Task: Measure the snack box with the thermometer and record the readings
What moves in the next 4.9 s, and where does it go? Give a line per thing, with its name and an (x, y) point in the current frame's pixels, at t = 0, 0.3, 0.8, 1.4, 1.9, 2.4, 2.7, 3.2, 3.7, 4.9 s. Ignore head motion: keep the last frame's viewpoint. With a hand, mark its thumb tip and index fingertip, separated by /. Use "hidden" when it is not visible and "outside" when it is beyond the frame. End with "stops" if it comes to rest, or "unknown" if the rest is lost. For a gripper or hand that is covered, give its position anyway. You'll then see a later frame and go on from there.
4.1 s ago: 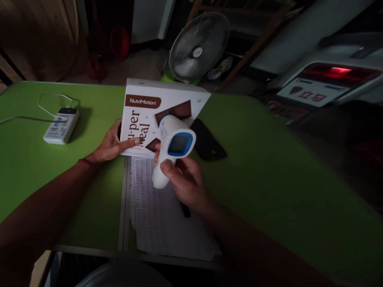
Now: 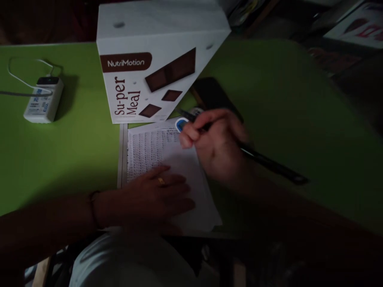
black pen: (245, 149) (233, 149) (211, 160) (206, 155) (203, 157) (207, 155) (206, 155) (207, 157) (213, 153) (165, 172)
left hand: (185, 232)/(190, 206) (171, 231)/(189, 200) (172, 234)/(187, 199) (175, 222)/(188, 203) (175, 222)/(187, 203) (174, 222)/(188, 204) (174, 223)/(187, 203) (174, 223)/(188, 202) (174, 223)/(188, 203) (125, 118)/(95, 90)
right hand: (201, 121)/(188, 130) (186, 139)/(183, 138) (169, 148)/(170, 146) (166, 149)/(170, 150) (165, 150)/(167, 151) (167, 149)/(169, 153) (167, 151)/(169, 154) (168, 152)/(171, 153) (172, 148)/(174, 152) (165, 158)/(147, 156)

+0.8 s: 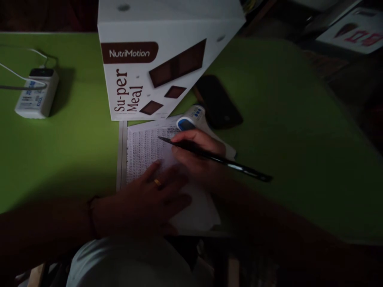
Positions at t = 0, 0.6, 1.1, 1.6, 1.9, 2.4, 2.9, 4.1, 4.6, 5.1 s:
white NutriMotion snack box: (160, 61) (160, 61) (160, 61) (160, 61) (160, 61) (160, 61) (160, 61) (160, 61) (155, 64) (166, 73)
white and blue infrared thermometer: (200, 124) (200, 124) (200, 124) (200, 124) (200, 124) (200, 124) (200, 124) (200, 124) (195, 125) (221, 82)
black pen: (217, 159) (211, 154) (207, 156) (211, 154) (211, 154) (212, 156) (218, 152) (167, 171) stops
left hand: (172, 233)/(187, 198) (174, 221)/(187, 202) (174, 221)/(187, 202) (173, 221)/(187, 202) (173, 221)/(187, 201) (173, 222)/(187, 201) (174, 222)/(188, 202) (127, 113)/(94, 81) (129, 113)/(114, 85) (135, 113)/(128, 97)
right hand: (171, 146)/(171, 144) (167, 147)/(171, 148) (166, 148)/(167, 149) (168, 147)/(169, 151) (168, 149)/(170, 152) (169, 150)/(172, 151) (173, 146)/(175, 150) (166, 156)/(147, 154) (188, 137)/(195, 129) (189, 109)/(183, 126)

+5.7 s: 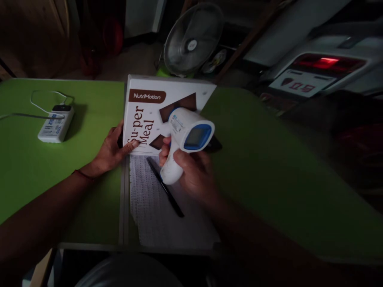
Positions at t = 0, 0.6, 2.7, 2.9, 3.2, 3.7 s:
white NutriMotion snack box: (164, 114) (164, 114) (149, 105) stops
black pen: (165, 187) (165, 187) (180, 171) (189, 169) (202, 166) (193, 166)
left hand: (140, 143)/(137, 131) (141, 143)/(137, 129) (133, 142)/(121, 117) (140, 149)/(115, 111) (143, 157)/(112, 108) (137, 155)/(112, 109)
right hand: (171, 150)/(166, 144) (169, 153)/(169, 157) (168, 167)/(159, 151) unknown

